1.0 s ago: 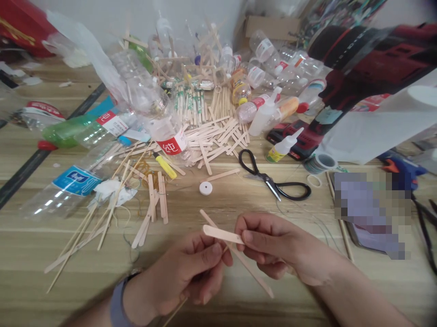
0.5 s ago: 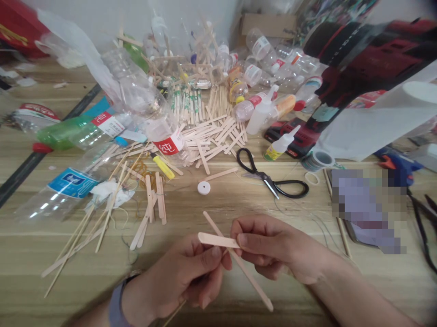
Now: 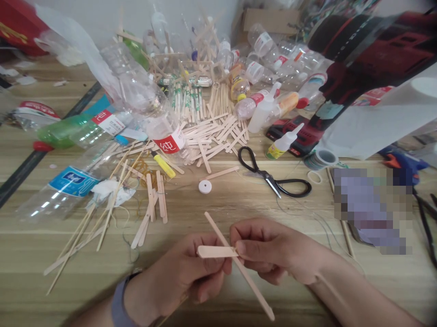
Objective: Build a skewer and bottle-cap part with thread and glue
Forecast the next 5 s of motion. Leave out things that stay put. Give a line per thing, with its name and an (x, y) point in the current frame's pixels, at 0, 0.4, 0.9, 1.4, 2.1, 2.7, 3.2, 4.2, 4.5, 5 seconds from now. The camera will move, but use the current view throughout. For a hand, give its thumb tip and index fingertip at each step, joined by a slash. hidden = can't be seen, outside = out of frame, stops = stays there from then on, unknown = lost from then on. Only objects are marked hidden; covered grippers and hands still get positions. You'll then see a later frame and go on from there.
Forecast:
bamboo skewer with popsicle-stick crosspiece: (233, 256) (234, 267) (233, 268) (234, 270) (231, 239) (236, 252) (231, 262) (230, 265) stops
wooden popsicle stick: (232, 252) (230, 262) (230, 261) (230, 263) (232, 234) (235, 245) (229, 250) (229, 255) stops
left hand: (232, 254)/(226, 274) (239, 258)/(229, 282) (240, 261)/(225, 277) (240, 265)/(226, 279) (228, 242)/(231, 268) (230, 249)/(219, 274) (224, 260)/(219, 286) (235, 245)/(227, 274) (234, 249)/(220, 268) (237, 252)/(223, 269)
right hand: (232, 249)/(244, 261) (229, 254)/(243, 265) (228, 255)/(241, 263) (228, 258)/(241, 266) (231, 230)/(245, 248) (232, 241)/(244, 250) (261, 286)/(229, 231) (234, 268)/(245, 267) (231, 269)/(247, 269) (230, 278)/(247, 273)

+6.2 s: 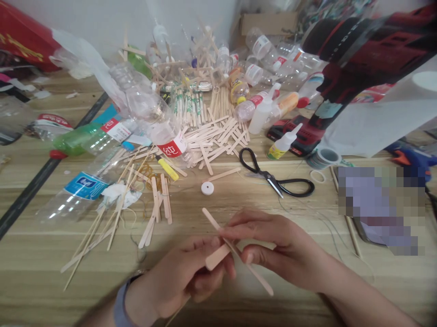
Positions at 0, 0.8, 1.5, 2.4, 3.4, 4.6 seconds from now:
bamboo skewer with popsicle-stick crosspiece: (224, 250) (222, 252) (219, 256) (222, 247) (221, 252) (217, 241)
left hand: (225, 236)/(227, 276) (232, 247)/(232, 277) (230, 247)/(232, 281) (233, 245)/(228, 263) (232, 251)/(230, 262) (225, 242)/(223, 259)
right hand: (243, 262)/(213, 233) (240, 263)/(212, 235) (237, 269)/(216, 239) (240, 268)/(215, 227) (237, 276)/(212, 230) (267, 213)/(246, 195)

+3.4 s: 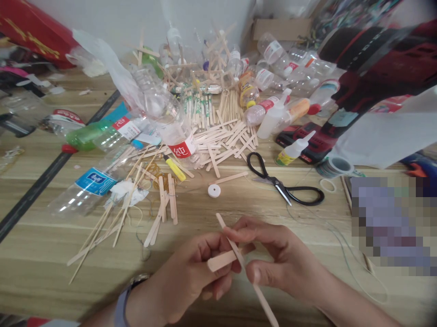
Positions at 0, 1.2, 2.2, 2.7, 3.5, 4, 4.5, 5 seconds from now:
bamboo skewer with popsicle-stick crosspiece: (231, 257) (227, 245) (211, 238) (209, 243) (217, 230) (223, 234) (230, 246) (233, 249)
wooden popsicle stick: (240, 258) (238, 252) (223, 240) (217, 247) (226, 231) (232, 239) (239, 249) (242, 252)
black scissors: (279, 185) (279, 185) (329, 169) (290, 242) (288, 216) (293, 247) (272, 269) (270, 271)
left hand: (243, 257)/(238, 268) (236, 248)/(231, 264) (214, 242)/(222, 238) (210, 253)/(217, 239) (219, 228)/(214, 252) (230, 242)/(221, 257) (238, 251)/(227, 267) (241, 253)/(229, 268)
right hand: (249, 284)/(222, 234) (278, 221)/(256, 200) (373, 222)/(357, 223) (368, 317)/(361, 326) (268, 257)/(250, 196) (270, 243)/(260, 227) (270, 270)/(248, 253) (265, 270)/(247, 259)

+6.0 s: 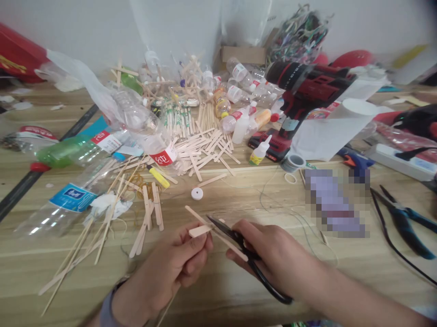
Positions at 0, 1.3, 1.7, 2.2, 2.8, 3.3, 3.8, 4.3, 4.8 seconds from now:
bamboo skewer with popsicle-stick crosspiece: (206, 230) (218, 246) (218, 252) (221, 257) (221, 258) (222, 256) (221, 255) (198, 223) (212, 206)
wooden popsicle stick: (214, 232) (222, 252) (222, 258) (224, 261) (224, 262) (224, 258) (224, 257) (203, 217) (217, 193)
black scissors: (246, 253) (268, 194) stops
left hand: (213, 232)/(208, 249) (219, 243)/(212, 266) (226, 249)/(211, 266) (230, 255)/(215, 267) (229, 254)/(218, 267) (231, 254)/(221, 268) (229, 249)/(219, 270) (207, 214)/(206, 232) (205, 213)/(206, 224)
right hand: (230, 249)/(235, 247) (216, 245)/(224, 251) (219, 251)/(226, 259) (219, 255)/(226, 262) (220, 257)/(228, 265) (222, 254)/(232, 263) (221, 253)/(231, 262) (222, 242)/(217, 229) (238, 206)/(234, 210)

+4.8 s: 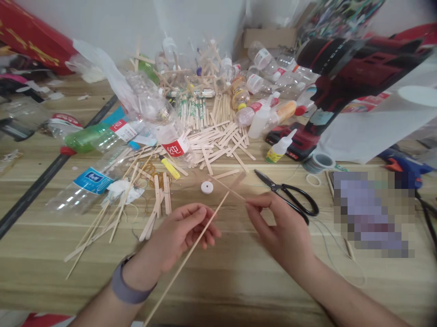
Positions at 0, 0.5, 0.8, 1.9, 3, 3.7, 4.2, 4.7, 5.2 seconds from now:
bamboo skewer with popsicle-stick crosspiece: (222, 202) (213, 209) (211, 215) (224, 234) (225, 235) (226, 235) (211, 220) (212, 206) (231, 215)
wooden popsicle stick: (229, 189) (216, 203) (213, 211) (225, 228) (226, 230) (226, 230) (212, 216) (215, 201) (231, 209)
left hand: (214, 208)/(215, 219) (212, 203)/(210, 204) (220, 213)/(214, 214) (227, 226)/(224, 233) (227, 228)/(223, 236) (228, 228)/(223, 236) (218, 220)/(205, 220) unknown
right hand: (250, 205)/(245, 208) (234, 214)/(236, 220) (232, 224)/(233, 227) (229, 230)/(232, 236) (231, 233)/(235, 238) (231, 234)/(236, 238) (210, 223)/(225, 222) (213, 206)/(228, 207) (236, 210)/(242, 217)

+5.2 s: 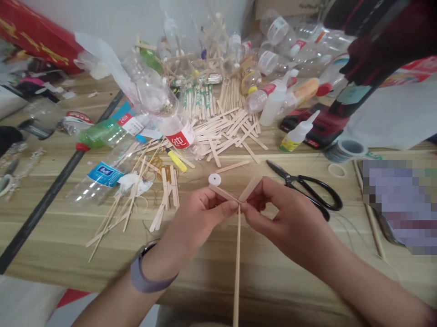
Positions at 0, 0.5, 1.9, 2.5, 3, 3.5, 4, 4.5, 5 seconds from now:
bamboo skewer with popsicle-stick crosspiece: (240, 209) (238, 210) (221, 190) (223, 180) (239, 181) (311, 96) outside outside (411, 15)
wooden popsicle stick: (240, 203) (239, 204) (222, 182) (228, 173) (234, 160) (344, 20) hidden hidden hidden
white bottle cap with hole: (214, 179) (214, 179) (214, 179) (214, 179) (214, 179) (215, 180) (220, 182) (226, 188) (231, 194)
left hand: (245, 201)/(241, 204) (244, 203)/(239, 206) (229, 182)/(223, 184) (234, 170)/(225, 175) (231, 157)/(227, 161) (215, 186)/(216, 176) (216, 186)/(222, 176) (226, 193)/(228, 180) (230, 200)/(232, 186)
right hand: (245, 204)/(252, 211) (242, 208)/(249, 213) (248, 197)/(247, 197) (246, 214)/(246, 228) (249, 213)/(231, 234) (277, 142)/(272, 179) (306, 86)/(291, 115) unknown

